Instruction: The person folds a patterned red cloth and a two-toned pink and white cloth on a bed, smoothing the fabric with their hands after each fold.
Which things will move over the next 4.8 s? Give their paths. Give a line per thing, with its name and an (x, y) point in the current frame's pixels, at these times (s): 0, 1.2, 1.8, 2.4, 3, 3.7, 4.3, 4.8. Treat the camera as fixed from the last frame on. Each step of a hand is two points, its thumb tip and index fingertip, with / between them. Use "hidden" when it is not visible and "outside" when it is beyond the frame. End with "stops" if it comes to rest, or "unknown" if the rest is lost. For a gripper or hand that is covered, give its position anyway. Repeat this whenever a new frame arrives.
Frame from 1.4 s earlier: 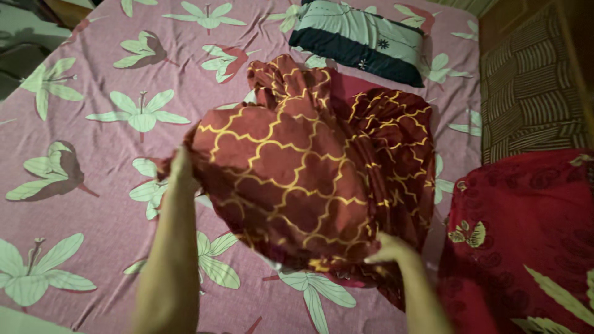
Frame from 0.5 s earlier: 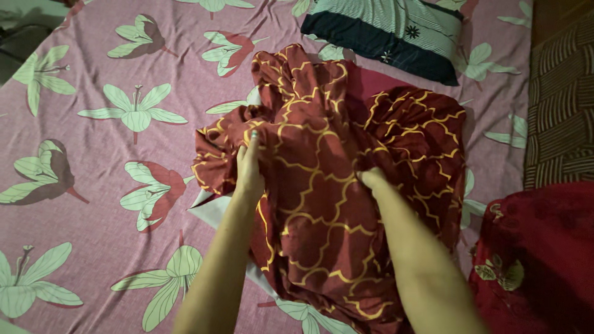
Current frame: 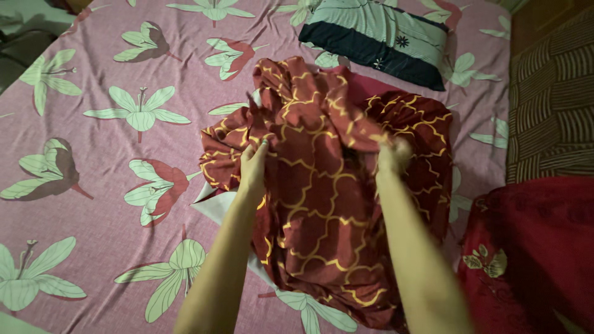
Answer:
red cloth with gold lattice pattern: (327, 190) (328, 196) (331, 185) (332, 181) (336, 180) (331, 188) (320, 217) (322, 237)
left hand: (265, 144)/(270, 145) (223, 160)/(223, 156) (215, 173)/(221, 170) (224, 175)/(224, 168) (218, 175)/(227, 172) (238, 180)/(240, 178) (232, 227)/(238, 222) (219, 239)/(223, 240)
right hand: (381, 138)/(379, 135) (299, 142)/(295, 131) (296, 152)/(300, 142) (271, 158)/(274, 148) (291, 151)/(294, 139) (275, 155)/(285, 148) (229, 249)/(217, 230) (236, 260)/(241, 264)

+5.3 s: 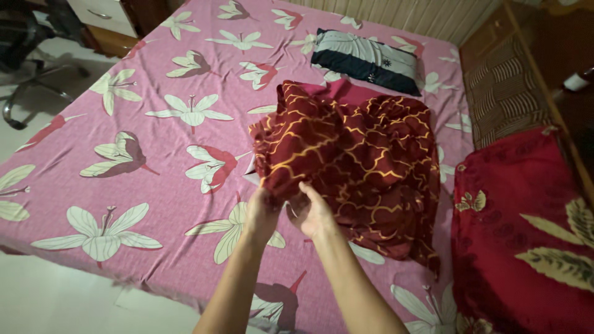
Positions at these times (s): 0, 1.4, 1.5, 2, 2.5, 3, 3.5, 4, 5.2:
red cloth with gold lattice pattern: (351, 162) (335, 162) (337, 159) (343, 143) (348, 150) (355, 135) (376, 136) (373, 133) (361, 130)
left hand: (272, 191)/(277, 175) (356, 168)/(351, 160) (356, 164)/(353, 148) (335, 145)/(338, 136) (312, 123)/(313, 120) (339, 137)/(345, 129) (351, 130)/(353, 123) (266, 83)/(258, 82) (313, 120)/(309, 110)
right hand: (303, 183)/(300, 188) (392, 161)/(400, 158) (391, 150)/(395, 148) (371, 114)/(381, 96) (384, 99)/(391, 102) (356, 133)/(359, 129) (434, 95)/(436, 84) (494, 118)/(487, 113) (334, 107)/(329, 109)

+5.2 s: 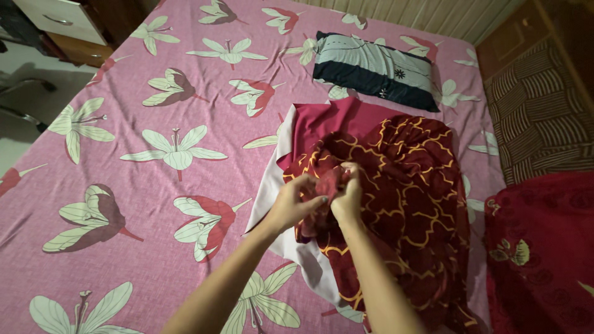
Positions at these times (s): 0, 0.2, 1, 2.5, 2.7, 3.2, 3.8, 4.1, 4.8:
red cloth with gold lattice pattern: (390, 209) (391, 212) (385, 216) (362, 202) (357, 205) (328, 186) (339, 209) (348, 229) (363, 268)
left hand: (323, 200)/(317, 185) (319, 203)/(312, 185) (289, 195)/(285, 189) (178, 139)/(193, 126) (166, 117)/(182, 110) (187, 144)/(191, 145) (263, 200)/(278, 195) (234, 231)/(270, 243) (260, 276)/(262, 280)
right hand: (348, 167)/(342, 169) (333, 179)/(343, 173) (291, 209)/(292, 191) (255, 197)/(271, 184) (243, 195)/(260, 186) (250, 156)/(255, 165) (254, 280)/(275, 271) (275, 289)/(282, 277) (276, 330)/(283, 313)

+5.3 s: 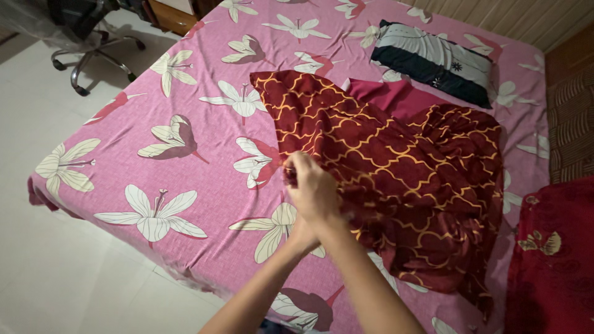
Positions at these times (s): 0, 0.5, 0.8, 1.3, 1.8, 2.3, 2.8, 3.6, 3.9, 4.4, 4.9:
red cloth with gold lattice pattern: (394, 172) (389, 172) (382, 171) (359, 165) (351, 164) (347, 170) (339, 166) (350, 174) (400, 66) (344, 130) (359, 149)
left hand: (327, 203)/(315, 187) (280, 178)/(274, 168) (248, 145)/(253, 146) (172, 127)/(174, 127) (136, 137)/(142, 132) (129, 134)/(137, 128) (111, 133)/(121, 125) (208, 178)/(213, 178) (245, 97)/(252, 96) (226, 175)/(236, 170) (232, 120)/(238, 117)
right hand: (290, 173)/(293, 165) (263, 184)/(266, 174) (327, 190)/(329, 190) (377, 230)/(367, 224) (425, 249)/(421, 243) (381, 240)/(377, 238) (370, 215)/(357, 207) (459, 219)/(452, 205) (460, 189)/(457, 182) (438, 213)/(441, 209) (407, 207)/(409, 206)

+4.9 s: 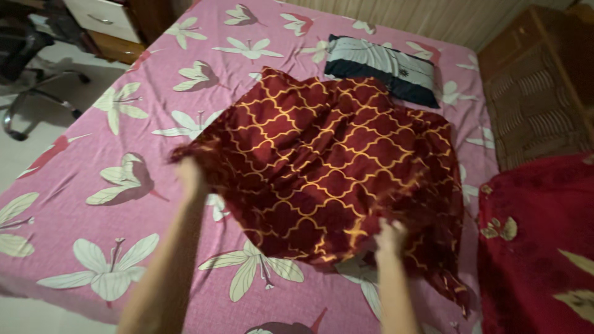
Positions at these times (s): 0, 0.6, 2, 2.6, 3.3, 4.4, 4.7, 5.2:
red cloth with gold lattice pattern: (325, 167) (380, 163) (345, 155) (360, 154) (368, 165) (370, 151) (368, 150) (358, 154)
left hand: (189, 155)/(196, 151) (332, 190)/(334, 190) (211, 152)/(212, 149) (280, 144)/(279, 149) (341, 194)/(334, 192) (355, 152)/(359, 151) (348, 162)/(354, 162) (354, 180)/(359, 172)
right hand: (381, 218)/(383, 217) (345, 200)/(344, 195) (425, 204)/(415, 191) (364, 185)/(364, 181) (400, 242)/(392, 243) (369, 164)/(377, 151) (363, 170)/(367, 165) (355, 161)/(364, 163)

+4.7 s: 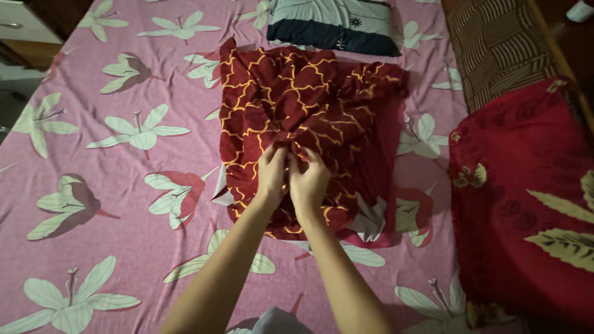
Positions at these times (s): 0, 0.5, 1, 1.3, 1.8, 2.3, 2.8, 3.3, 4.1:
red cloth with gold lattice pattern: (297, 130) (290, 136) (279, 149) (250, 139) (273, 75) (276, 103) (282, 103) (282, 115) (253, 161)
left hand: (281, 147)/(288, 145) (289, 166)/(295, 156) (254, 179)/(244, 166) (198, 204)/(191, 207) (173, 229)/(189, 218) (216, 215)/(256, 187) (212, 157)/(215, 154) (267, 184)/(288, 174) (144, 192)/(155, 178)
right hand: (293, 154)/(297, 147) (287, 145)/(300, 144) (284, 60)/(286, 61) outside outside outside outside outside (390, 42)/(382, 35)

